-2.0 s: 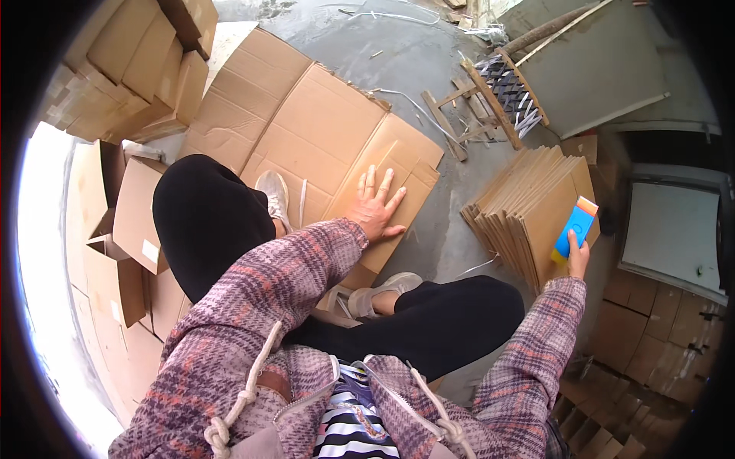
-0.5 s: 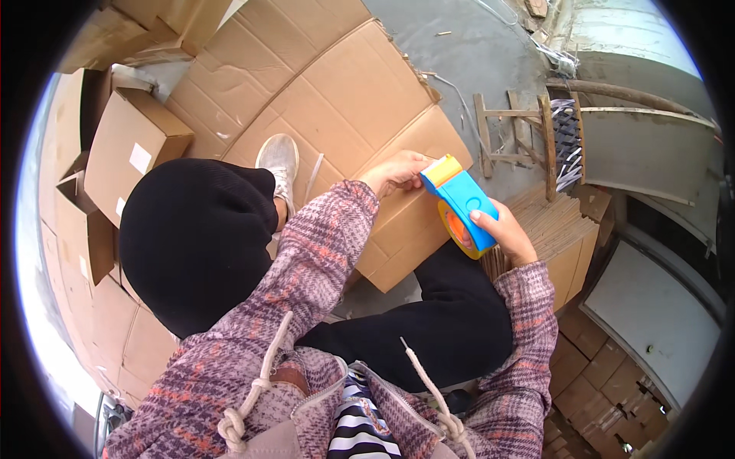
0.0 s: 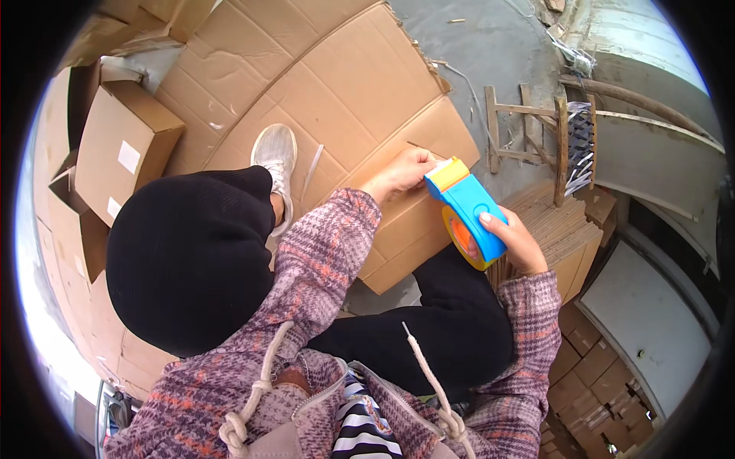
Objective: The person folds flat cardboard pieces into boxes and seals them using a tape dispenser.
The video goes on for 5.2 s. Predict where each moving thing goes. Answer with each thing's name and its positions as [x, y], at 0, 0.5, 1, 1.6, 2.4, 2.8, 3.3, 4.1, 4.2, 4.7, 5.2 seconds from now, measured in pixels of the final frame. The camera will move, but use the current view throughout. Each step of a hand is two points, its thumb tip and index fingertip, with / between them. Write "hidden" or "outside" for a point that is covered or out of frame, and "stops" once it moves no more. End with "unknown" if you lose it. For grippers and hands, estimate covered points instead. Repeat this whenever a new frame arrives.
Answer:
blue and orange tape dispenser: [467, 212] [470, 222] [472, 231] [471, 233] [467, 219] [465, 225] [462, 225] [460, 254] [458, 253] [451, 261] [433, 236]
left hand: [446, 161]/[435, 175] [437, 160]/[431, 171] [429, 156]/[427, 165] [418, 169]/[405, 168] [408, 248]/[431, 238] [396, 253]/[428, 251] [389, 252]/[418, 254] [387, 251]/[413, 254] [384, 249]/[411, 253] stops
right hand: [483, 215]/[470, 217] [488, 220]/[476, 224] [487, 238]/[478, 233] [482, 242]/[473, 234] [479, 219]/[471, 224] [473, 222]/[464, 227] [467, 224]/[456, 232] [468, 258]/[460, 255] [465, 257]/[458, 254] [458, 269]/[451, 260] [430, 223]/[430, 227]

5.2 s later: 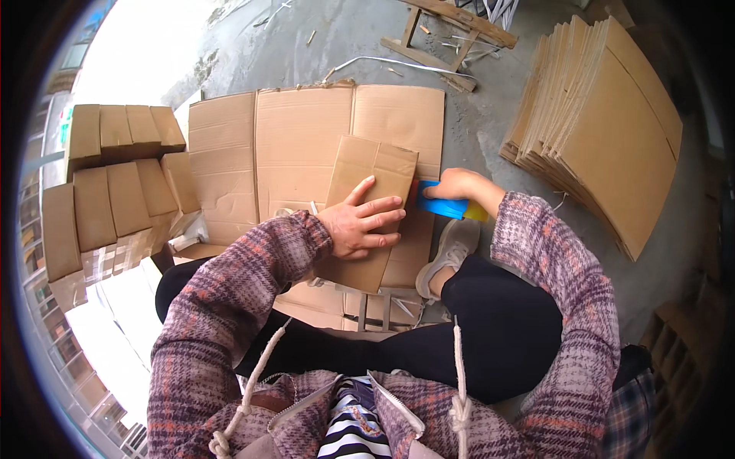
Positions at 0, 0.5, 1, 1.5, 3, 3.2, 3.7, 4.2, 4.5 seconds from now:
blue and orange tape dispenser: [449, 201] [443, 130] [466, 154] [355, 292] [373, 249] [375, 249] [375, 245] stops
folded cardboard box: [367, 212] [375, 210] [383, 196] [383, 196] [383, 196] [383, 196] [367, 204] [372, 209] [373, 209]
left hand: [367, 252]/[395, 239] [372, 191]/[334, 158] [359, 170]/[334, 143] [319, 245]/[332, 245] [349, 210]/[350, 213] [354, 211]/[353, 215] [358, 244]/[348, 214] [360, 257]/[349, 249] [387, 286]/[397, 279]
right hand: [423, 192]/[448, 193] [436, 135]/[457, 147] [462, 163]/[473, 163] [367, 309]/[393, 279] [376, 245]/[403, 241] [375, 243]/[405, 239] [372, 238]/[404, 237] [368, 234]/[399, 238] [364, 232]/[394, 238]

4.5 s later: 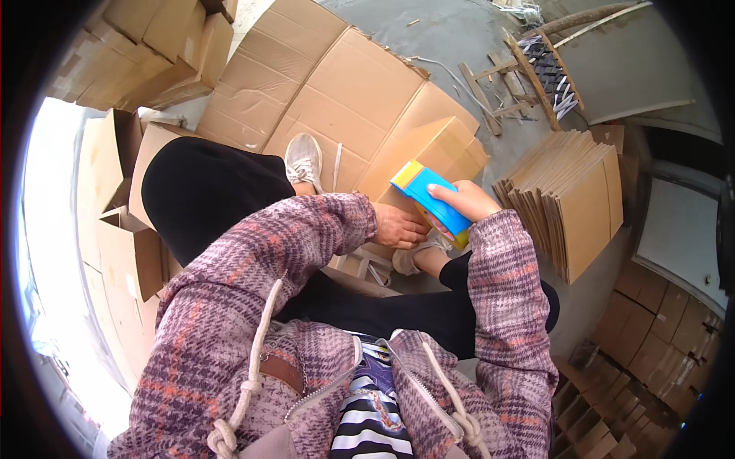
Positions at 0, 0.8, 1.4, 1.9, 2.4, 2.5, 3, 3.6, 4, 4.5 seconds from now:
blue and orange tape dispenser: [432, 201] [457, 236] [447, 232] [450, 238] [447, 238] [444, 232] [523, 212] [588, 224] stops
left hand: [405, 245]/[416, 242] [396, 241]/[416, 246] [395, 237]/[424, 199] [393, 236]/[422, 196] unknown
right hand: [432, 190]/[438, 206] [461, 233]/[462, 240] [452, 227]/[457, 235] [458, 239]/[459, 240] [452, 236]/[456, 238] [445, 229]/[453, 233] [530, 215]/[533, 222] [497, 168]/[517, 152] [460, 189]/[448, 177] [444, 161]/[437, 160]

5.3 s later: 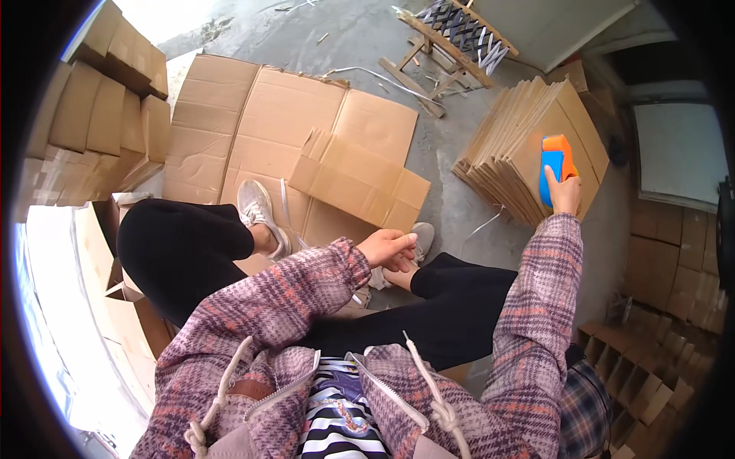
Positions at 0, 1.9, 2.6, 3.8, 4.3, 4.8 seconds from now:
blue and orange tape dispenser: [556, 170] [364, 182] [362, 176] [378, 185] [433, 216] [426, 221]
left hand: [415, 235]/[412, 250] [298, 140]/[302, 146] [323, 153]/[319, 156] [329, 147]/[317, 157] [329, 147]/[313, 141] [394, 184]/[397, 153]
right hand: [548, 167]/[568, 181] [368, 179]/[394, 186] [358, 173]/[387, 180] [371, 179]/[395, 193] [425, 212]/[447, 225] [418, 215]/[442, 224]

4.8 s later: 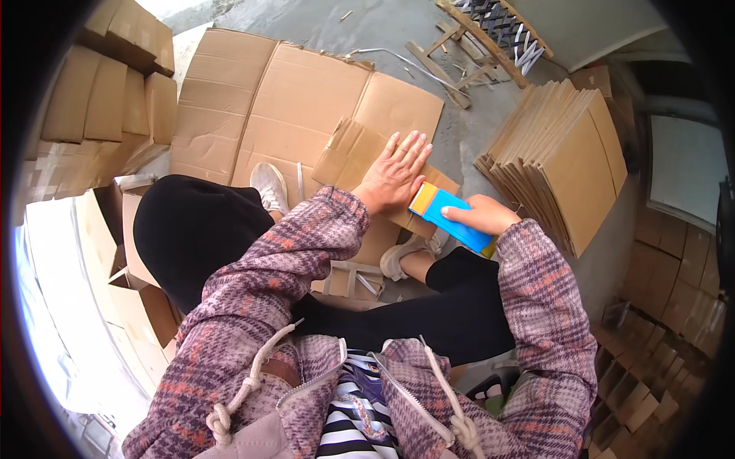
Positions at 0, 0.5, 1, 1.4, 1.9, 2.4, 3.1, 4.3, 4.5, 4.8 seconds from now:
blue and orange tape dispenser: [452, 219] [462, 226] [467, 232] [467, 233] [456, 224] [505, 210] [586, 186] stops
folded cardboard box: [385, 176] [385, 177] [388, 179] [392, 180] [392, 179] [385, 178] [381, 172] [411, 142] [232, 209] [120, 214]
left hand: [422, 178]/[428, 146] [419, 177]/[426, 145] [435, 195]/[442, 165] [437, 199]/[443, 168] [436, 199]/[443, 168] [436, 198]/[442, 168] [345, 131]/[324, 127] [319, 64]/[336, 86] unknown
right hand: [446, 213]/[466, 221] [461, 223]/[472, 230] [469, 231]/[475, 231] [473, 233]/[474, 236] [455, 224]/[461, 224] [502, 205]/[514, 208] [433, 158]/[450, 137] [491, 155]/[467, 141] [603, 62]/[541, 0] [143, 170]/[166, 118]

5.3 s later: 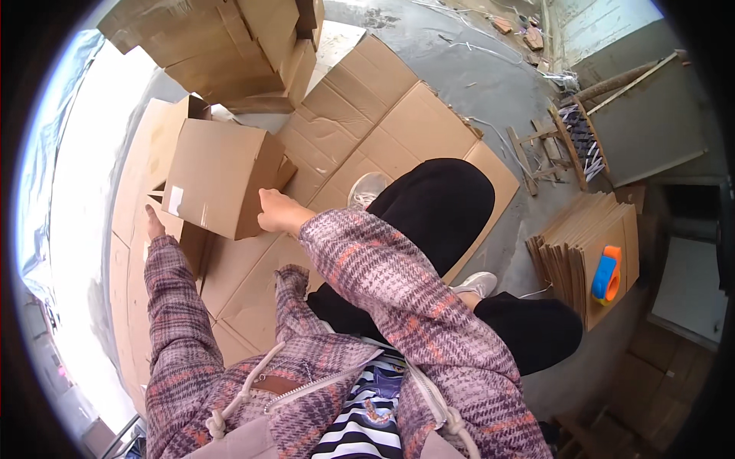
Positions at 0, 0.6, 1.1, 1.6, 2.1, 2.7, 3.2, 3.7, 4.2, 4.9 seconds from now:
blue and orange tape dispenser: [606, 274] [606, 274] [606, 274] [606, 274] [606, 267] [613, 314] [605, 311] [622, 288] [606, 170] [588, 145]
folded cardboard box: [223, 178] [216, 183] [226, 159] [226, 150] [220, 148] stops
flat cardboard piece: [609, 264] [609, 264] [609, 264] [609, 264] [609, 264] [614, 269] [614, 266] [620, 236] [511, 192] [476, 168]
left hand: [151, 203]/[158, 214] [208, 228]/[234, 224] [225, 205]/[227, 211] [206, 187]/[206, 208] [586, 238]/[583, 235] [582, 245]/[579, 239] [578, 249]/[573, 243] [577, 223]/[569, 214] [454, 216]/[448, 207] [441, 206]/[433, 199]
right hand: [268, 216]/[264, 199] [291, 197]/[294, 176] [354, 184]/[350, 160] [612, 270]/[614, 259] [591, 269]/[599, 276] [607, 304]/[605, 317] [602, 306]/[599, 309] [617, 290]/[614, 292] [595, 172]/[604, 180] [589, 149]/[590, 156]

